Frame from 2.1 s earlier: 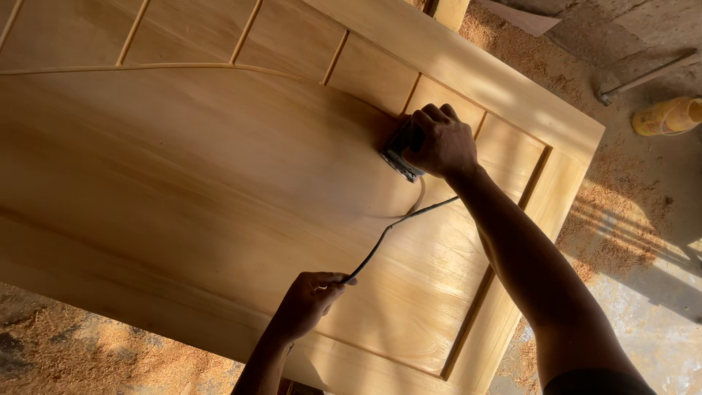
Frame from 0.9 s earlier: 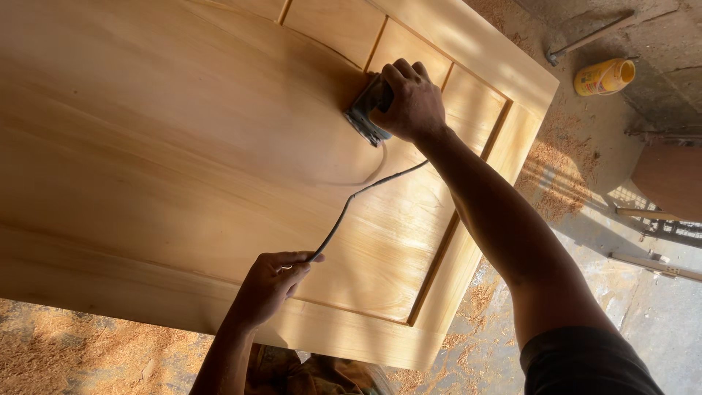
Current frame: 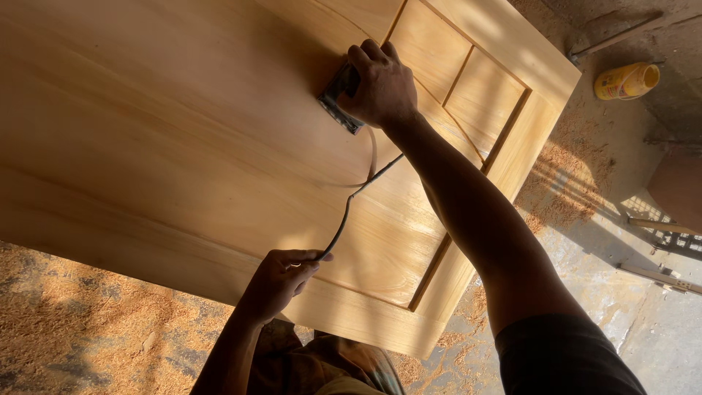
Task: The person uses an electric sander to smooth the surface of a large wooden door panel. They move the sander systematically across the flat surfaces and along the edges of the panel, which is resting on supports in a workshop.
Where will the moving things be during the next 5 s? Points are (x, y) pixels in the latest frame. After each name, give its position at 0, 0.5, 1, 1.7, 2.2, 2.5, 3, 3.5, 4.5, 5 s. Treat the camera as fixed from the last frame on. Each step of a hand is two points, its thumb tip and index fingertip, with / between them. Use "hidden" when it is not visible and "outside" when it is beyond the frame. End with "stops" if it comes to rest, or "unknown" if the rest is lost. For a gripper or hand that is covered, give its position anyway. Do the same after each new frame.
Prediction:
electric palm sander: (343, 94) (453, 178) (441, 210) (270, 116) (294, 136) (307, 147) (284, 180) (207, 136) (450, 233) (498, 147)
black power cord: (349, 199) (427, 259) (431, 315) (322, 247) (255, 206) (350, 288) (333, 299) (250, 255) (461, 325) (521, 268)
left hand: (318, 265)/(333, 262) (381, 306)/(390, 302) (379, 356)/(388, 354) (293, 336)/(309, 327) (267, 314)/(280, 304) (322, 381)/(332, 373) (327, 378)/(335, 369) (242, 343)/(258, 336) outside (500, 341)/(493, 323)
right hand: (350, 99)/(355, 71) (460, 188)/(468, 166) (447, 225)/(451, 201) (284, 120)/(276, 92) unknown

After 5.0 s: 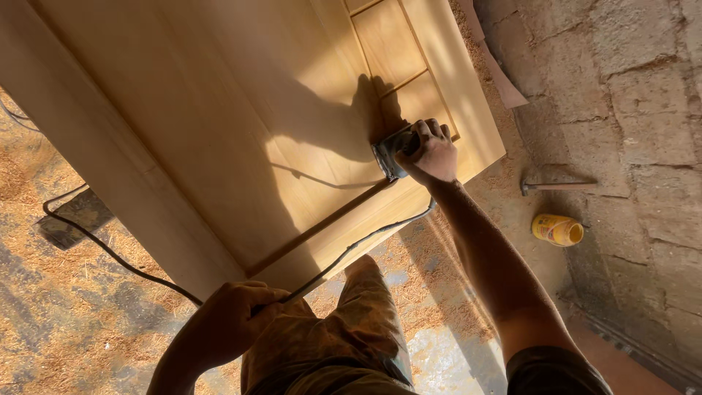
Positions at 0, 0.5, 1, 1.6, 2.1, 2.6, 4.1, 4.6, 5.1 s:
electric palm sander: (397, 151) (418, 76) (422, 98) (404, 104) (409, 127) (439, 124) hidden (402, 43) outside
black power cord: (349, 248) (389, 150) (411, 204) (406, 215) (403, 234) (416, 212) (369, 111) (376, 146) (361, 41)
left hand: (283, 308)/(292, 293) (360, 189)/(353, 199) (372, 271)/(368, 284) (380, 250)/(379, 264) (377, 284)/(370, 293) (380, 261)/(370, 271) (360, 193)/(359, 210) (371, 185)/(352, 186) (367, 110)/(348, 108)
right hand: (400, 154)/(415, 125) (413, 64)/(424, 37) (420, 90)/(430, 69) (405, 95)/(417, 77) (405, 122)/(417, 103) (440, 123)/(449, 104) unknown

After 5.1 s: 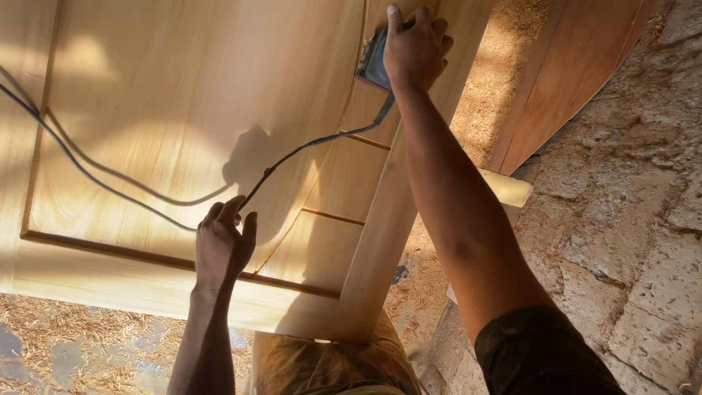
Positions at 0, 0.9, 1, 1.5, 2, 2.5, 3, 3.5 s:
electric palm sander: (382, 57) (377, 30) outside outside (375, 14) outside outside (391, 18)
black power cord: (269, 171) (301, 165) (327, 135) (384, 145) (355, 142) outside (406, 89) (340, 143)
left hand: (250, 218)/(242, 200) (283, 204)/(283, 209) (301, 179)/(303, 185) (356, 189)/(357, 196) (336, 184)/(340, 194) (407, 53)/(402, 63) (370, 130)/(382, 146) outside
right hand: (385, 14)/(409, 22) outside outside outside outside outside outside (362, 22)/(362, 10)

